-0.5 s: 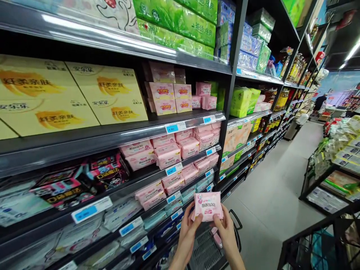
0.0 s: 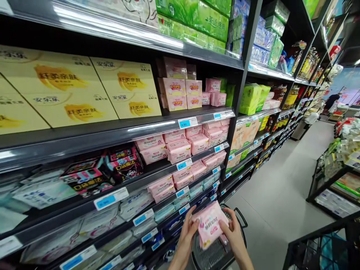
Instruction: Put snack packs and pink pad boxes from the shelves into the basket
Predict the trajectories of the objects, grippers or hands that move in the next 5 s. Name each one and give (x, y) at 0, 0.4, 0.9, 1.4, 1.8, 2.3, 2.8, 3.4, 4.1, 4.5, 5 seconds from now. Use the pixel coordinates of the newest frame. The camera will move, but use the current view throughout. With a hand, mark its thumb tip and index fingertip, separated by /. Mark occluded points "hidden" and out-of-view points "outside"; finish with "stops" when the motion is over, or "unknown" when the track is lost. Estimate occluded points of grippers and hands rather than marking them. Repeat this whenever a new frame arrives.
pink pad pack with purple cartoon: (210, 224) (203, 219) (209, 195) (223, 195) (240, 199) (234, 195) (224, 198) (237, 202) (237, 205) (226, 210) (229, 213)
left hand: (196, 217)/(196, 205) (203, 228)/(199, 212) (201, 201)/(200, 192) (214, 199)/(215, 196) (234, 198)/(227, 192) (228, 202)/(218, 194) (232, 202)/(216, 195) (231, 202)/(224, 199) (237, 217)/(239, 202) (223, 211)/(218, 208) (231, 218)/(211, 204)
right hand: (220, 219)/(222, 210) (210, 204)/(211, 193) (219, 189)/(216, 183) (233, 185)/(230, 183) (252, 188)/(249, 188) (237, 195)/(234, 190) (240, 192)/(234, 190) (241, 193)/(237, 189) (241, 193)/(237, 196) (235, 203)/(229, 199) (238, 212)/(231, 195)

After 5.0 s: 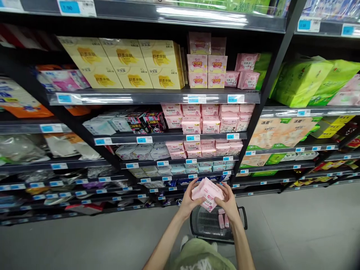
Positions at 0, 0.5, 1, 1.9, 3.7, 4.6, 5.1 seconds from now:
pink pad pack with purple cartoon: (208, 194) (212, 194) (211, 151) (211, 148) hidden (208, 145) (208, 145)
pink pad pack with girl illustration: (221, 211) (221, 211) (221, 211) (221, 211) (219, 213) (212, 226) (213, 204)
left hand: (205, 197)/(199, 179) (204, 199)/(215, 185) (206, 156)/(213, 144) (207, 149)/(213, 141) (212, 239)/(214, 242) (209, 213)/(208, 216) (208, 201)/(206, 194)
right hand: (214, 198)/(220, 183) (214, 202)/(211, 185) (226, 192)/(225, 186) (229, 191)/(227, 188) (220, 207)/(223, 213) (220, 216)/(219, 213) (213, 208)/(215, 201)

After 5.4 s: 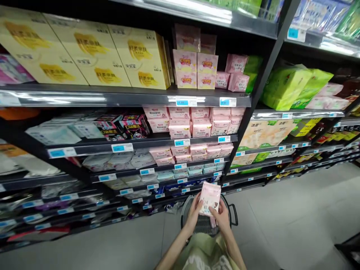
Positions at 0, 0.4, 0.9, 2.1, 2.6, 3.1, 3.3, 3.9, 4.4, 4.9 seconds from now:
pink pad pack with girl illustration: (210, 200) (208, 200) (207, 201) (207, 211) (208, 212) (208, 212) (208, 212) (204, 209) (204, 213) (207, 215)
left hand: (201, 201)/(201, 194) (200, 201)/(199, 195) (198, 201)/(199, 197) (199, 212)/(199, 208) (199, 213)/(200, 210) (197, 212)/(199, 210) (197, 212)/(198, 210) (202, 220)/(201, 204) (200, 216)/(198, 212) (201, 216)/(201, 215)
right hand: (209, 208)/(213, 199) (214, 204)/(213, 199) (213, 203)/(212, 200) (216, 204)/(216, 203) (217, 204)/(216, 204) (217, 204)/(217, 204) (217, 205)/(217, 204) (215, 205)/(214, 205) (213, 204)/(214, 203) (219, 206)/(217, 206)

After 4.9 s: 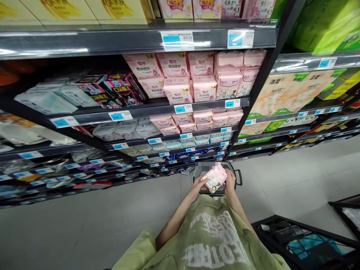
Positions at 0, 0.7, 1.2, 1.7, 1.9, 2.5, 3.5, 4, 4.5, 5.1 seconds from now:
pink pad pack with girl illustration: (215, 178) (215, 178) (212, 174) (211, 173) (211, 175) (204, 171) (226, 171) (236, 156) (245, 142) (227, 118)
left hand: (209, 178)/(209, 178) (206, 176)/(209, 177) (215, 189)/(204, 169) (208, 180)/(204, 171) (213, 186)/(206, 172) (204, 175)/(202, 170) (218, 182)/(221, 172) unknown
right hand: (226, 171)/(224, 171) (227, 167)/(223, 170) (217, 171)/(221, 169) (213, 175)/(218, 165) (213, 174)/(222, 163) (208, 180)/(211, 169) (226, 178)/(228, 174) unknown

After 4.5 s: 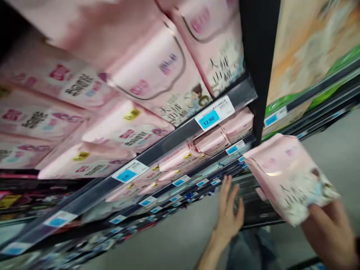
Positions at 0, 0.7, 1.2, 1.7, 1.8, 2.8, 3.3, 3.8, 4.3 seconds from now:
pink pad pack with girl illustration: (290, 178) (220, 148) (226, 128) (212, 141) (210, 144) stops
pale pink pad pack: (263, 193) (263, 193) (263, 193) (263, 193) (263, 193) (258, 191) (254, 199) (254, 230) (232, 232)
left hand: (240, 202)/(240, 186) (225, 175)/(221, 154) (223, 177)/(225, 157) (225, 180)/(229, 163) (227, 186)/(233, 171) unknown
right hand: (305, 193)/(306, 169) (219, 153)/(233, 136) (193, 121)/(197, 114) (206, 138)/(211, 130) (244, 175)/(240, 162) (259, 197)/(262, 191) (253, 202)/(256, 201) (260, 234)/(259, 227) (246, 245)/(240, 229)

